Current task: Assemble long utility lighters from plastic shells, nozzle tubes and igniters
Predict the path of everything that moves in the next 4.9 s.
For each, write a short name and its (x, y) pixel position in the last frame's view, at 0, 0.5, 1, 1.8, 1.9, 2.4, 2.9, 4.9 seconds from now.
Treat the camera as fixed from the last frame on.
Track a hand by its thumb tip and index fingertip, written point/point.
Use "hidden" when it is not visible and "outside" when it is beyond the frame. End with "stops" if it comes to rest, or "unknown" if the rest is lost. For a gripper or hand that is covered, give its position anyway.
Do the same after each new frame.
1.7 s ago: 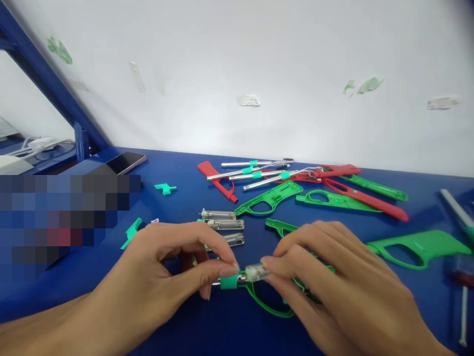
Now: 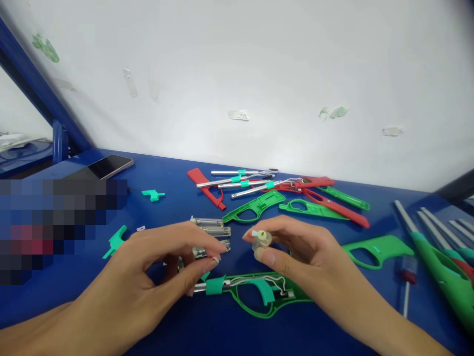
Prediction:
clear fuel tank: (261, 244) (250, 251) (250, 252) (248, 248) (249, 251) (253, 269) (244, 279) (244, 262)
tiny white clip: (217, 260) (221, 284) (221, 288) (220, 284) (219, 280) (223, 265) (222, 279) hidden
left hand: (216, 262)/(223, 253) (211, 281)/(237, 246) (219, 282)/(234, 247) (222, 279)/(225, 263) (221, 278)/(224, 261) (220, 264)/(230, 268) (226, 268)/(228, 262) (222, 274)/(183, 280)
right hand: (254, 253)/(247, 242) (245, 265)/(240, 257) (247, 260)/(242, 260) (248, 253)/(241, 258) (245, 258)/(244, 260) (245, 272)/(253, 271) (242, 273)/(252, 282) (268, 246)/(259, 249)

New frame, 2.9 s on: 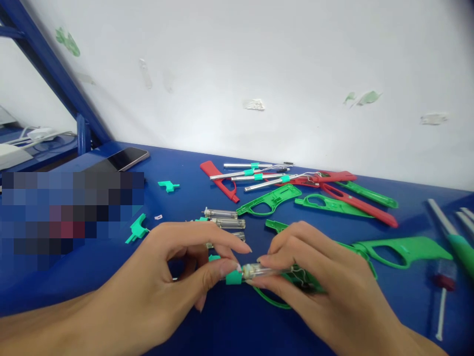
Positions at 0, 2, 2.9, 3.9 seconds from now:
clear fuel tank: (261, 270) (262, 253) (373, 259) (372, 249)
open green lighter body with nozzle tube: (276, 289) (276, 289) (291, 282) (291, 280)
left hand: (244, 258)/(244, 252) (240, 263)/(202, 267) (285, 262)/(314, 273) (294, 267)/(319, 282)
right hand: (259, 264)/(270, 273) (288, 238)/(278, 241) (359, 260)/(358, 252) (367, 248)/(364, 250)

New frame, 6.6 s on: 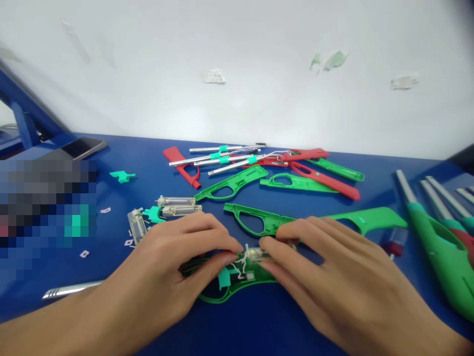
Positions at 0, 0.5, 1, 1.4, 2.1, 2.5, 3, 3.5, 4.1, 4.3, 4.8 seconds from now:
left hand: (231, 250)/(243, 259) (232, 249)/(246, 259) (230, 251)/(244, 261) (230, 251)/(241, 262) (228, 254)/(244, 268) (228, 255)/(244, 270) (227, 256)/(243, 265) (228, 253)/(242, 265) (225, 250)/(240, 254) (227, 252)/(239, 258) (228, 253)/(240, 263)
right hand: (284, 250)/(265, 250) (286, 253)/(264, 254) (287, 256)/(266, 264) (291, 252)/(265, 256) (295, 259)/(265, 260) (305, 263)/(272, 273) (291, 254)/(265, 257) (280, 260)/(260, 258) (289, 248)/(265, 252) (287, 249)/(264, 251) (285, 259)/(261, 257)

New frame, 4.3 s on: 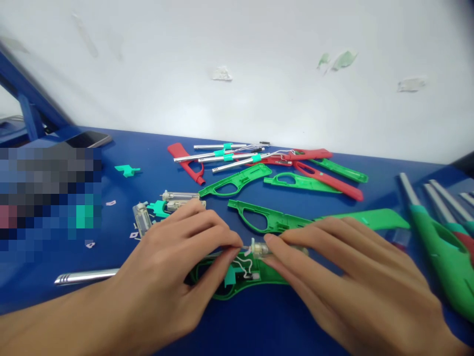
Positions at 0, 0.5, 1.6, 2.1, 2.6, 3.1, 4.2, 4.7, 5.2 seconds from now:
clear fuel tank: (273, 249) (273, 253) (272, 257) (269, 251) (276, 249) (276, 251) (277, 254) (272, 267) (268, 276)
open green lighter body with nozzle tube: (230, 274) (230, 274) (231, 276) (227, 274) (228, 273) (225, 271) (225, 272) (233, 287) (234, 284)
left hand: (231, 245)/(244, 251) (233, 246)/(244, 257) (232, 247)/(242, 262) (216, 248)/(247, 250) (220, 251)/(242, 258) (205, 249)/(238, 261) (216, 244)/(236, 254) (230, 256)/(242, 260) (230, 256)/(245, 263)
right hand: (291, 243)/(267, 245) (289, 253)/(264, 252) (293, 255)/(262, 253) (290, 247)/(269, 252) (292, 245)/(271, 253) (293, 249)/(272, 254) (295, 259)/(268, 256) (299, 268)/(264, 261) (294, 261)/(270, 274)

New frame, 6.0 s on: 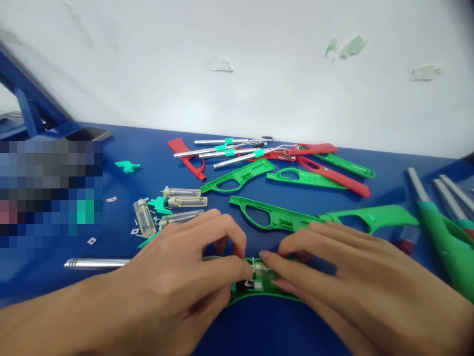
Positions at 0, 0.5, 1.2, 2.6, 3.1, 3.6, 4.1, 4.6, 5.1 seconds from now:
clear fuel tank: (271, 271) (272, 269) (285, 276) (282, 271) stops
open green lighter body with nozzle tube: (238, 287) (234, 278) (237, 287) (238, 290) (238, 286) (238, 283) (239, 284) (237, 279) (239, 278)
right hand: (307, 260)/(273, 276) (310, 262)/(270, 264) (271, 286)/(245, 256) (258, 282)/(236, 275) unknown

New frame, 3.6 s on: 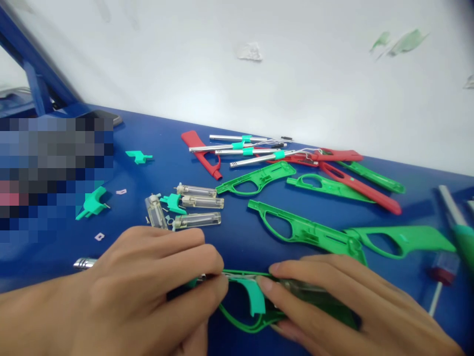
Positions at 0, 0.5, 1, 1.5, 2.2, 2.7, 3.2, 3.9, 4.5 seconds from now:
open green lighter body with nozzle tube: (253, 295) (254, 295) (253, 290) (255, 289) (256, 287) (256, 289) (257, 288) stops
green shell half: (305, 228) (305, 228) (305, 228) (305, 228) (309, 239) (309, 238) (322, 239) (309, 237) (307, 233)
green shell half: (330, 187) (330, 187) (330, 187) (330, 187) (330, 187) (330, 187) (330, 187) (330, 187) (332, 200)
left hand: (192, 286)/(207, 311) (192, 293)/(214, 309) (194, 284)/(221, 302) unknown
right hand: (287, 300)/(264, 293) (288, 302)/(262, 292) (291, 314)/(263, 288) (320, 259)/(298, 228) (324, 254)/(294, 227) (332, 257)/(296, 226) (321, 252)/(302, 218) (333, 230)/(310, 213) (334, 210)/(326, 207)

